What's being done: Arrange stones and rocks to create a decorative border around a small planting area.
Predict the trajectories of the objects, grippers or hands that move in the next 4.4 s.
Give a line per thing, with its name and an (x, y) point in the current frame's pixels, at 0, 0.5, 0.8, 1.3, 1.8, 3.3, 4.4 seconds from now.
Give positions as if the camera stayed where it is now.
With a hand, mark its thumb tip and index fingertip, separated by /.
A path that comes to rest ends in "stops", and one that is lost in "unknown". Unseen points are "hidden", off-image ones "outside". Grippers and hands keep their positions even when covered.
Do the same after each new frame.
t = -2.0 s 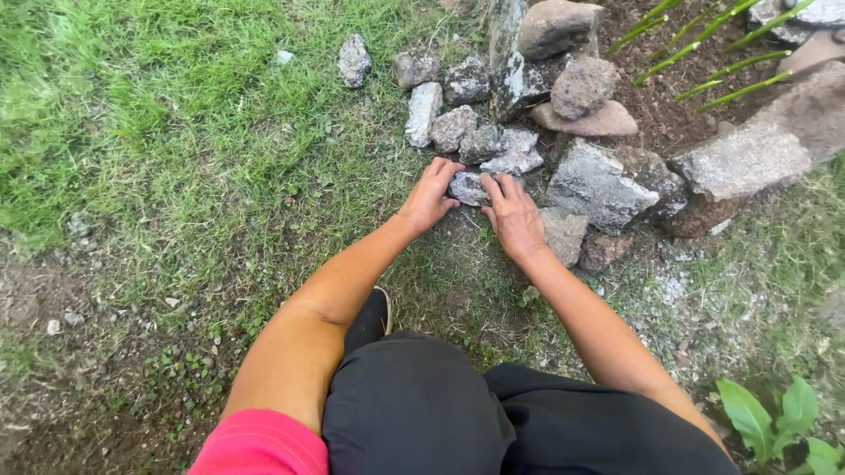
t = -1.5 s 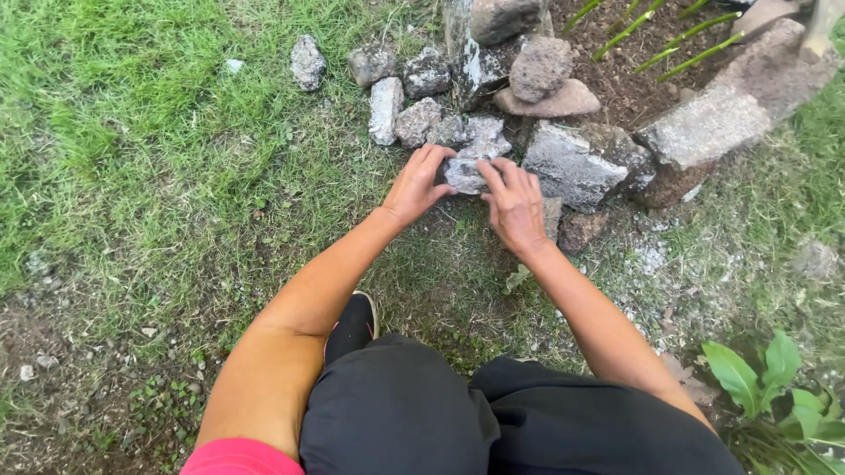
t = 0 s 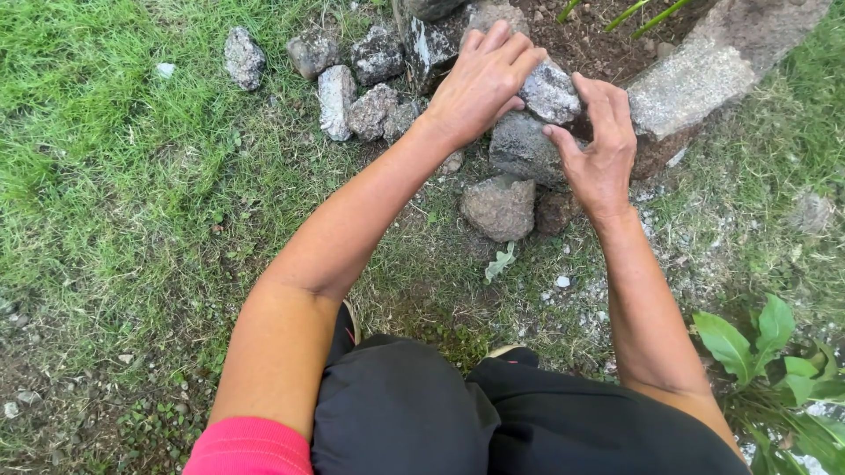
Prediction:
left hand: (516, 103)/(541, 47) (520, 106)/(542, 49) (523, 110)/(543, 54) (525, 107)/(540, 52) (530, 108)/(537, 51) (521, 116)/(528, 68) (521, 111)/(516, 66)
right hand: (543, 129)/(577, 74) (545, 125)/(581, 82) (550, 127)/(584, 83) (548, 133)/(591, 79) (549, 127)/(586, 76) (558, 111)/(589, 62) (556, 97)/(589, 55)

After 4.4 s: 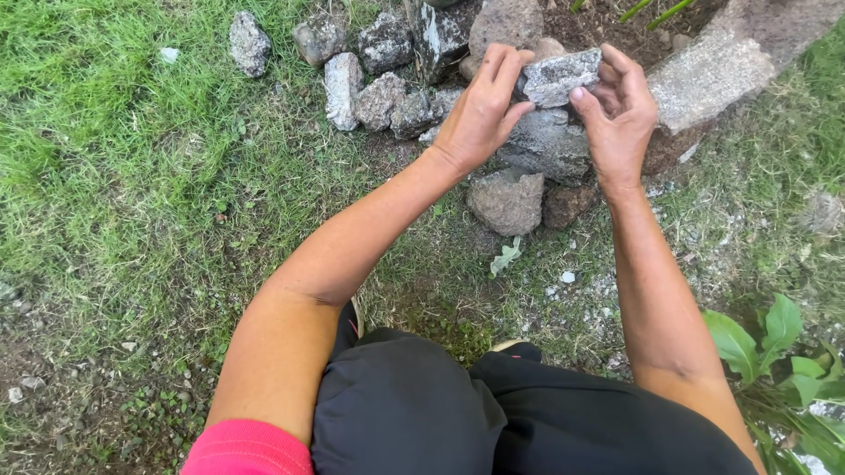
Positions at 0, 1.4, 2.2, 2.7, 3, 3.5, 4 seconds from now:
left hand: (533, 105)/(530, 58) (529, 111)/(521, 63) (527, 110)/(519, 63) (510, 128)/(503, 88) (485, 183)/(476, 165) (490, 214)/(473, 169) (489, 215)/(473, 170)
right hand: (569, 91)/(604, 48) (561, 85)/(598, 33) (571, 104)/(593, 71) (577, 119)/(593, 93) (555, 188)/(557, 176) (520, 221)/(539, 188) (489, 230)/(540, 179)

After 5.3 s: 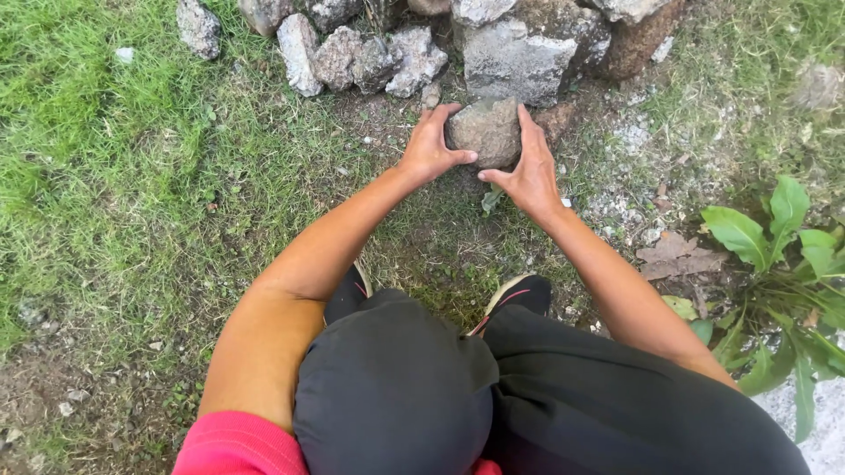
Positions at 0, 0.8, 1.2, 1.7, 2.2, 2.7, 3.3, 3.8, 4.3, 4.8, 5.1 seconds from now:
large tan-brown rock: (485, 133) (485, 128) (488, 128) (487, 127) (487, 127) (489, 127) (488, 125) (489, 119) stops
left hand: (475, 163)/(458, 107) (475, 161)/(457, 104) (476, 159)/(459, 104) (480, 154)/(459, 105) (479, 153)/(459, 104) (481, 152)/(460, 103) (479, 149)/(458, 103) (480, 151)/(464, 105) (480, 152)/(458, 102) (477, 149)/(456, 99) (474, 146)/(458, 93)
right hand: (479, 180)/(524, 102) (479, 172)/(526, 99) (482, 173)/(533, 99) (483, 171)/(531, 97) (483, 171)/(532, 98) (484, 171)/(532, 99) (488, 167)/(531, 99) (488, 158)/(529, 96) (484, 158)/(526, 96) (485, 152)/(523, 97) (491, 143)/(518, 98)

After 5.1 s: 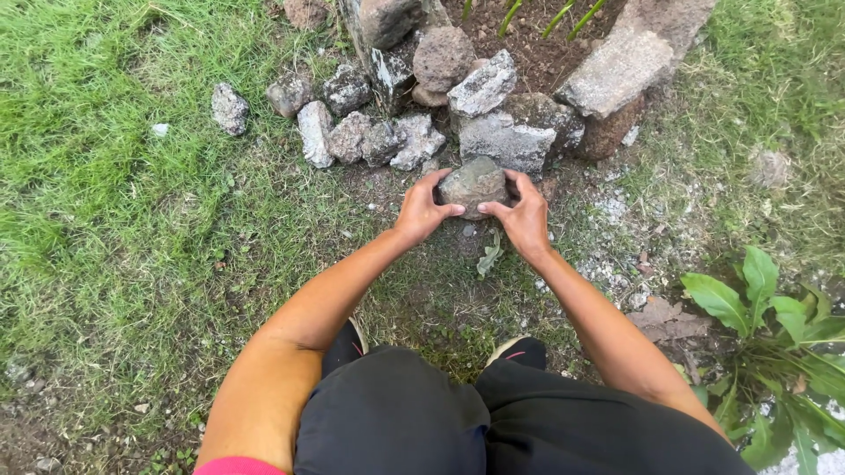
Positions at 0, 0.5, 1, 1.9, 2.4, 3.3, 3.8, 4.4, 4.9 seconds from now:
large tan-brown rock: (473, 187) (472, 187) (474, 188) (543, 150) (561, 118) (559, 99) (551, 100) (548, 97) (543, 97)
left hand: (464, 212)/(449, 167) (466, 211)/(445, 168) (470, 209)/(450, 171) (532, 177)/(507, 130) (547, 138)/(520, 95) (529, 136)/(515, 103) (522, 140)/(503, 109) (520, 141)/(498, 105) (477, 111)/(480, 52)
right hand: (479, 210)/(502, 172) (475, 209)/(502, 171) (483, 207)/(503, 171) (561, 169)/(579, 128) (583, 128)/(594, 92) (580, 91)/(584, 60) (566, 85)/(571, 55) (555, 92)/(568, 55) (534, 157)/(562, 44)

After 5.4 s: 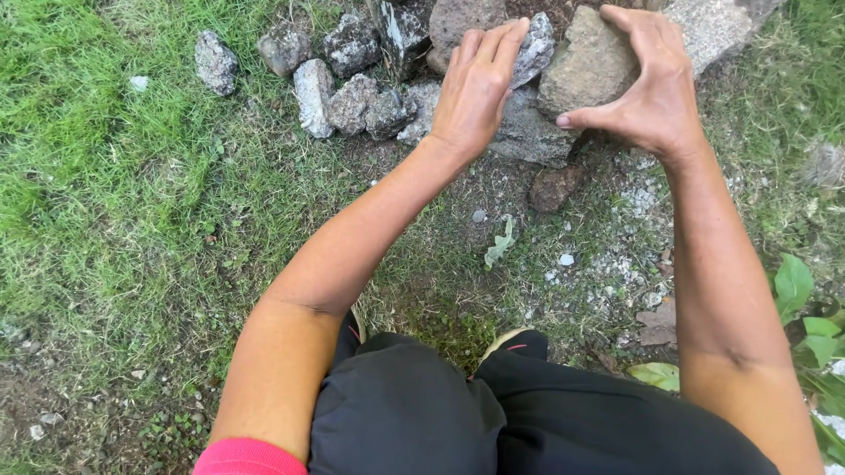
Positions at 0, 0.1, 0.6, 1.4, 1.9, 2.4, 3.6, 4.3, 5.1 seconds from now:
large tan-brown rock: (586, 67) (585, 67) (584, 66) (586, 67) (584, 67) (587, 67) (595, 66) (597, 63) (604, 42)
left hand: (500, 83)/(520, 16) (499, 83)/(518, 14) (500, 86)/(517, 14) (500, 90)/(516, 22) (501, 90)/(496, 24) (503, 90)/(498, 24) (492, 96)/(502, 29) (379, 97)/(393, 67) (409, 128)/(392, 73)
right hand: (564, 126)/(610, 18) (565, 127)/(609, 20) (550, 141)/(607, 18) (550, 140)/(616, 21) (550, 122)/(614, 27) (552, 122)/(616, 26) (558, 122)/(621, 22) (558, 122)/(622, 20) (436, 145)/(428, 117)

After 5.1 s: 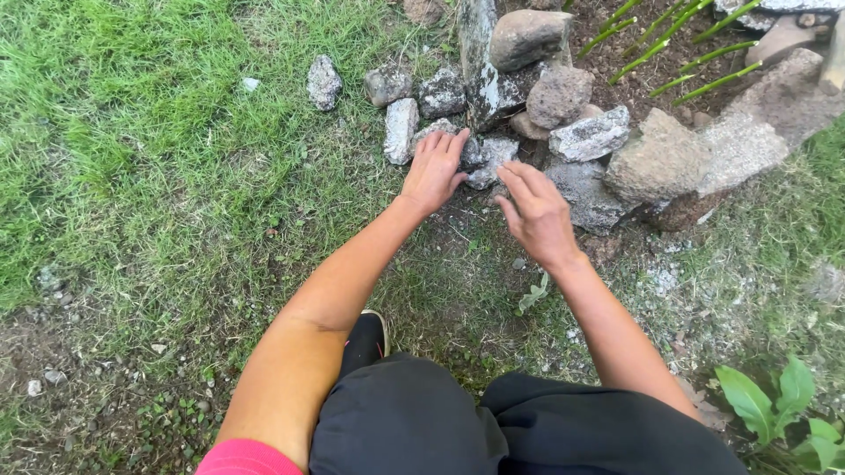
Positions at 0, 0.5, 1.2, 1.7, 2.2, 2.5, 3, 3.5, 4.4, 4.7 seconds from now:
oblong pale gray stone: (400, 129) (400, 129) (400, 129) (400, 129) (399, 113) (404, 112) (406, 112) (402, 113) (446, 127) (468, 135)
left hand: (464, 177)/(464, 128) (456, 175)/(457, 138) (468, 160)/(463, 131) (455, 169)/(457, 140) (409, 136)/(385, 109) (416, 136)/(385, 112) (412, 138)/(389, 111) (403, 137)/(388, 113) (435, 120)/(443, 124) (451, 121)/(459, 135)
right hand: (495, 198)/(496, 173) (483, 194)/(498, 140) (481, 191)/(488, 137) (478, 186)/(479, 135) (452, 164)/(439, 128) (440, 168)/(431, 129) (448, 137)/(435, 120) (443, 142)/(439, 110) (456, 150)/(455, 101) (469, 154)/(474, 115)

